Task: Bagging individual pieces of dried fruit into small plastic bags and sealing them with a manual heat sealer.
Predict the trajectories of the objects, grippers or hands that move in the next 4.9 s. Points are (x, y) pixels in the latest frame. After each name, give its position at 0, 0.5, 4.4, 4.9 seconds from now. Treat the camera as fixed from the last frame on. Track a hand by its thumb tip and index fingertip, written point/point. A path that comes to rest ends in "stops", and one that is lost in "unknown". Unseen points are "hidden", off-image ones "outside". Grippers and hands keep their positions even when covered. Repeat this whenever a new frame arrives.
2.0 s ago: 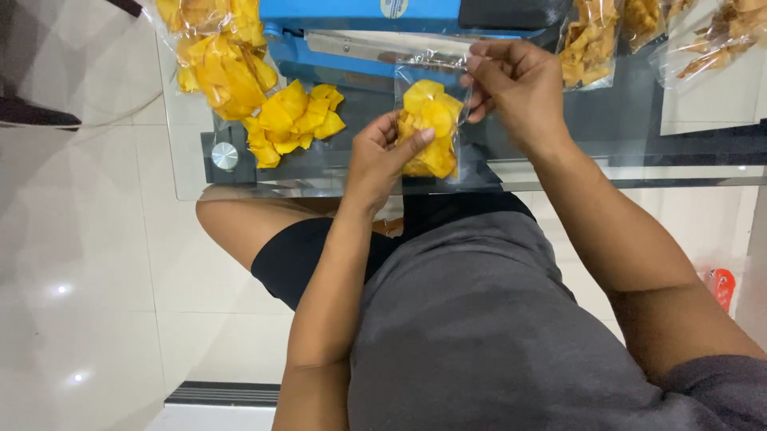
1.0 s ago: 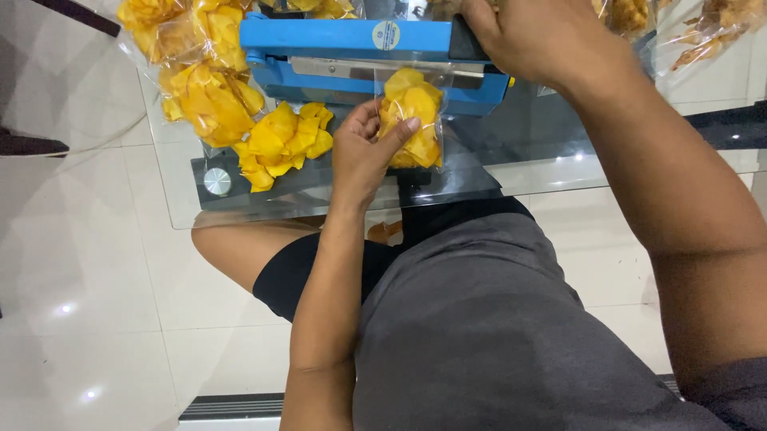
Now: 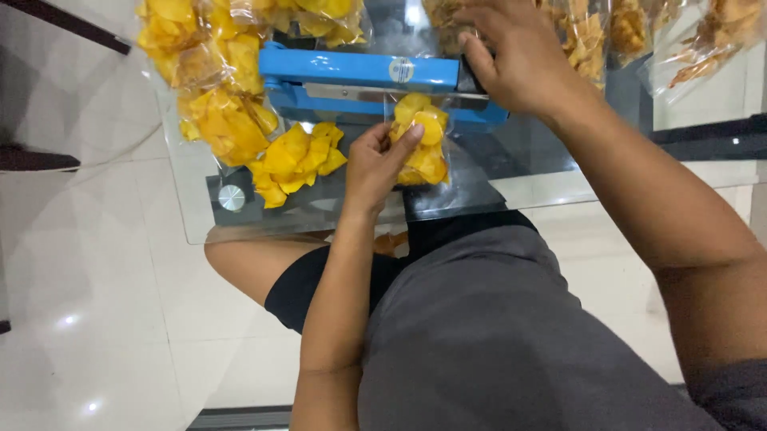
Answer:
small clear bag of yellow dried fruit: (419, 136) (420, 137) (436, 126) (450, 179)
blue heat sealer with black handle: (389, 84) (409, 77) stops
left hand: (418, 133)/(415, 127) (421, 136)/(418, 123) (429, 107)/(427, 127) (468, 183)/(444, 160)
right hand: (464, 44)/(457, 22) (581, 39)/outside outside (453, 133)/(451, 133)

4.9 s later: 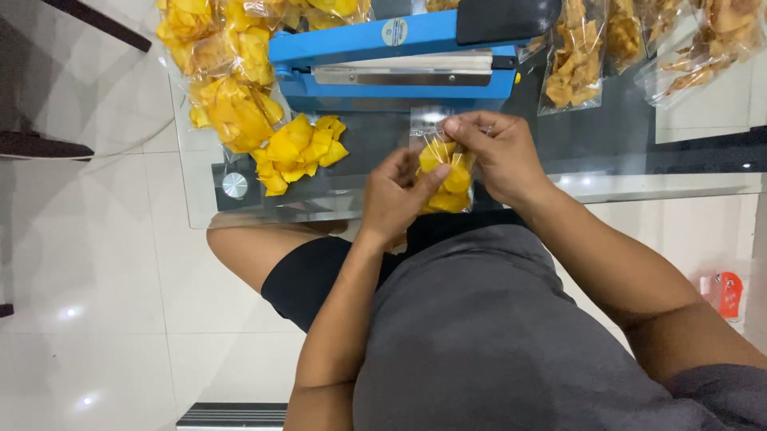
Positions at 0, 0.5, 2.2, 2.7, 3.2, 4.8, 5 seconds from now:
small clear bag of yellow dried fruit: (442, 168) (457, 186) hidden hidden (394, 44) outside outside
left hand: (458, 169)/(438, 149) (432, 151)/(424, 161) (389, 141)/(374, 125) (431, 145)/(415, 126) (358, 10)/outside (453, 146)/(399, 110) (456, 144)/(403, 107)
right hand: (447, 124)/(446, 124) (456, 136)/(465, 148) unknown

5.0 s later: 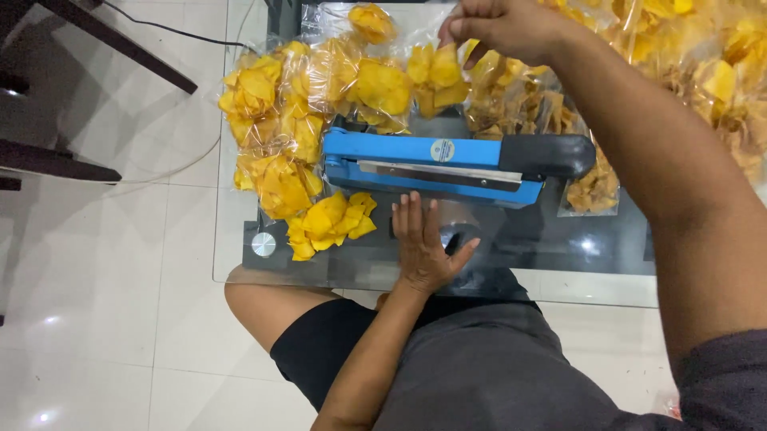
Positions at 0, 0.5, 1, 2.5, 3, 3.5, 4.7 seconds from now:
small clear bag of yellow dried fruit: (437, 74) (429, 76) (431, 91) stops
small clear plastic bag: hidden hidden hidden hidden hidden outside (493, 263)
left hand: (477, 238)/(433, 204) (476, 236)/(434, 201) (478, 236)/(437, 199) (449, 229)/(440, 243) (440, 227)/(437, 243) (443, 229)/(441, 241) (456, 292)/(443, 293)
right hand: (453, 28)/(442, 41) (438, 27)/(424, 40) (650, 42)/(628, 46) outside unknown

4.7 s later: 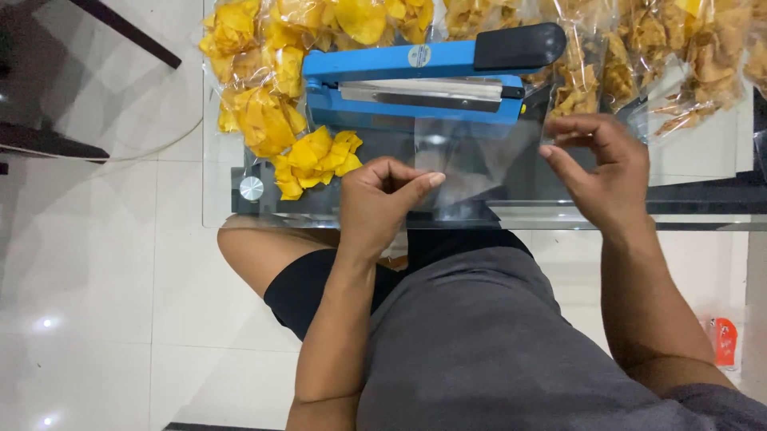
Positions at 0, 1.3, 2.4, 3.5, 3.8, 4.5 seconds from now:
small clear plastic bag: (477, 153) (424, 172) (436, 171) (411, 162) (422, 148) (404, 130)
left hand: (440, 177)/(428, 181) (399, 178)/(392, 183) (454, 171)/(440, 137) (413, 201)/(414, 196) (398, 182)/(399, 180) (407, 165)/(405, 160)
right hand: (542, 146)/(555, 122) (461, 169)/(458, 124) (440, 173)/(447, 174) (412, 190)/(435, 187) (404, 184)/(406, 183) (411, 165)/(408, 151)

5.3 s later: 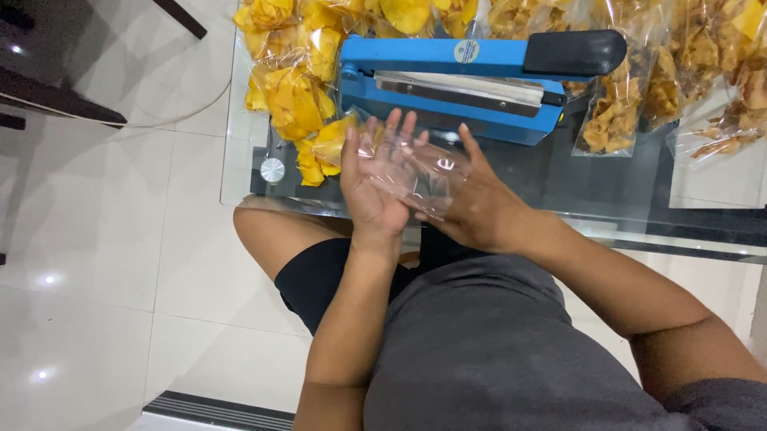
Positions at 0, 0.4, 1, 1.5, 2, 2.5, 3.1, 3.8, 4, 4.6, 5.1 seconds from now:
small clear plastic bag: (405, 168) (381, 160) (283, 145) (287, 143) (284, 139) (294, 123) (304, 120) (309, 114) (310, 114) (317, 108) (317, 100)
bunch of yellow dried fruit slices: (333, 139) (333, 139) (333, 139) (321, 134) (338, 133) (349, 79) (353, 69) (364, 55) (364, 56) (347, 72) (321, 85)
left hand: (347, 130)/(377, 120) (319, 124)/(338, 123) (225, 131)/(253, 125) (225, 135)/(255, 129) (221, 138)/(250, 127) (227, 137)/(257, 122) (247, 132)/(271, 117) (260, 124)/(287, 108) (264, 124)/(293, 103) (272, 117)/(301, 86) (272, 123)/(305, 74)
right hand: (415, 211)/(399, 201) (384, 218)/(371, 189) (350, 146)/(327, 140) (341, 131)/(331, 132) (360, 122)/(350, 117) (357, 83)/(375, 69) (361, 80)/(377, 69) (379, 65)/(394, 53) (378, 72)/(395, 59) (356, 75)/(375, 68) (337, 115)/(345, 107)

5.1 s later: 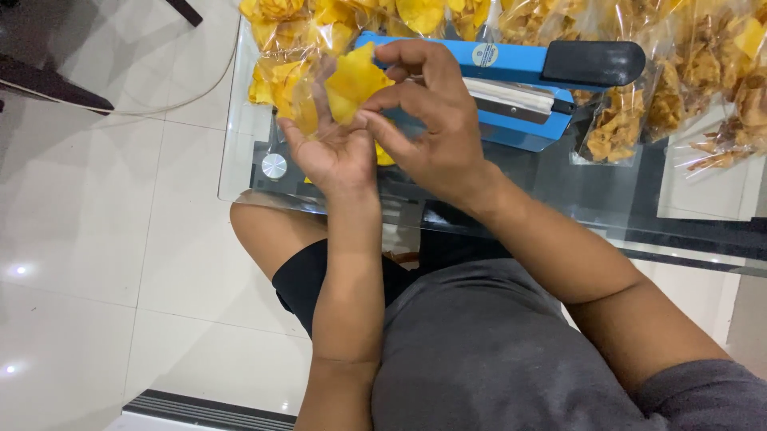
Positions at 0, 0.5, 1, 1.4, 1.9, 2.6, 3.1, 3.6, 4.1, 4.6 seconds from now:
small clear plastic bag: (332, 96) (338, 69) (303, 118) (318, 114) (335, 106) (371, 124) (355, 120) (352, 114) (368, 122) (363, 121)
bunch of yellow dried fruit slices: (355, 81) (336, 89) (286, 133) (306, 129) (319, 121) (358, 124) (343, 134) (343, 131) (361, 131) (350, 135)
yellow dried fruit slice: (385, 133) (385, 133) (385, 133) (379, 132) (394, 119) (435, 117) (364, 110) (363, 107) (380, 114) (369, 109)
small yellow dried fruit piece: hidden hidden (381, 157) (390, 146) (397, 136) (423, 196) (423, 196) (421, 196) (419, 99) (367, 136)
left hand: (279, 117)/(316, 68) (292, 115)/(309, 81) (245, 129)/(279, 98) (269, 121)/(297, 89) (284, 107)/(312, 74) (324, 104)/(372, 85) (299, 116)/(331, 85) (300, 116)/(331, 79) (321, 117)/(372, 89) (310, 119)/(342, 91)
right hand: (359, 113)/(368, 105) (372, 68)/(368, 59) (379, 127)/(378, 113) (379, 169)/(377, 138) (407, 131)/(399, 116) (449, 116)/(436, 101) (445, 134)/(443, 127) (421, 198)/(420, 195) (426, 105)/(427, 89) (397, 143)/(396, 112)

